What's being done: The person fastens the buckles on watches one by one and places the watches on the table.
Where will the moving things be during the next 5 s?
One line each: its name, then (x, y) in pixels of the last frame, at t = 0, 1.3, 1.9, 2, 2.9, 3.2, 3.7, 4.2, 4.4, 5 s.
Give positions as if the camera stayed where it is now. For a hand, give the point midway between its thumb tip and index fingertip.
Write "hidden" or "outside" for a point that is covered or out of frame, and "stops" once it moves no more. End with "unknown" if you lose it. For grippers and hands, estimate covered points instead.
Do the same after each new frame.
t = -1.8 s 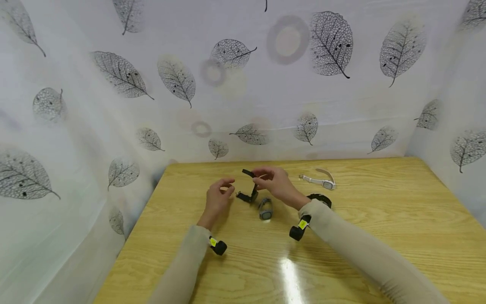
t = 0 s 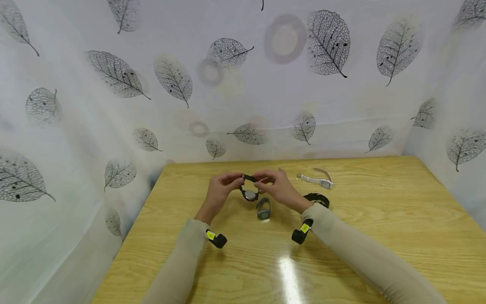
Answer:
left hand: (243, 177) (241, 180) (244, 184) (244, 184) (253, 186) (252, 189) (247, 187) (248, 190) stops
right hand: (253, 181) (251, 187) (249, 188) (250, 188) (246, 181) (243, 184) (250, 176) (256, 172) (256, 173) (253, 176)

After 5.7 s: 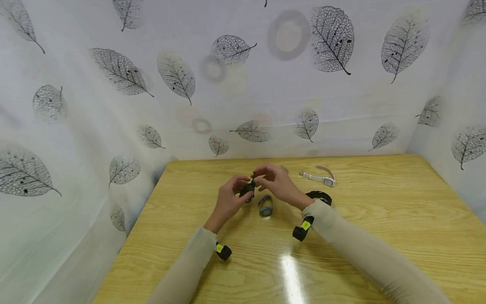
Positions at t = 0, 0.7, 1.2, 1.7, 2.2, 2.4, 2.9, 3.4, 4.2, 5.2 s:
right hand: (254, 177) (254, 173) (256, 170) (252, 173) (250, 176) (249, 179) (249, 185) stops

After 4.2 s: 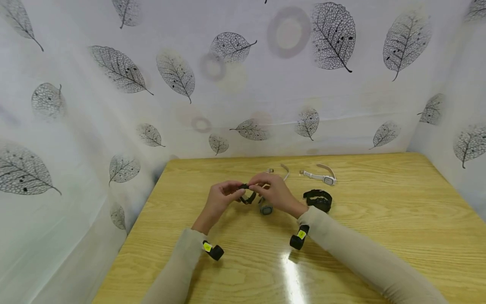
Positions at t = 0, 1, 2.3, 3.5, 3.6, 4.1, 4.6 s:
black-strap round watch: (248, 194) (248, 193) (241, 182) (237, 179) stops
left hand: (243, 187) (243, 186) (234, 178) stops
right hand: (248, 187) (248, 184) (247, 183) (241, 175) stops

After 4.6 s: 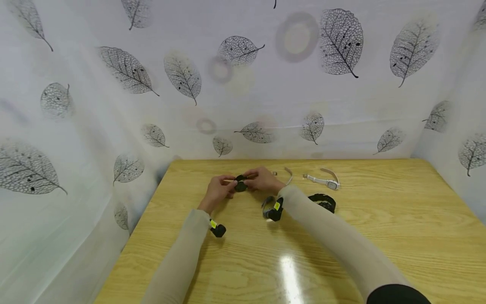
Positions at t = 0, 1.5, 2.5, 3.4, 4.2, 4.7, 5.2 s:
pale-strap round watch: (284, 180) (284, 180) (284, 180) (281, 186) (279, 187) (277, 187) (277, 182)
left hand: (236, 180) (239, 173) (268, 172) (274, 177) (271, 178) (270, 178) (269, 168)
right hand: (243, 179) (278, 168) (285, 171) (286, 175) (283, 174) (281, 172) (281, 165)

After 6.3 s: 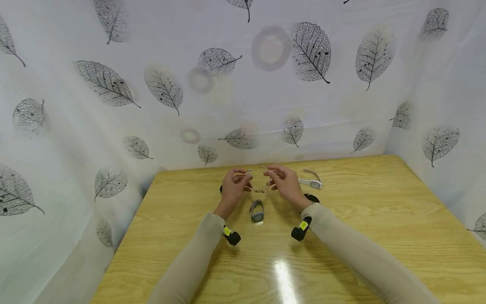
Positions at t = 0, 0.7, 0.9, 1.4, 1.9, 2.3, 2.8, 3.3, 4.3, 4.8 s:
pale-strap round watch: (259, 189) (257, 191) (257, 191) (256, 192) (256, 194) (256, 195) (253, 194) stops
left hand: (249, 173) (249, 174) (249, 174) (251, 176) (254, 180) (254, 181) (251, 178) (249, 181) stops
right hand: (267, 169) (266, 175) (265, 176) (263, 178) (259, 180) (258, 182) (256, 183) (256, 184) (252, 189) (254, 186)

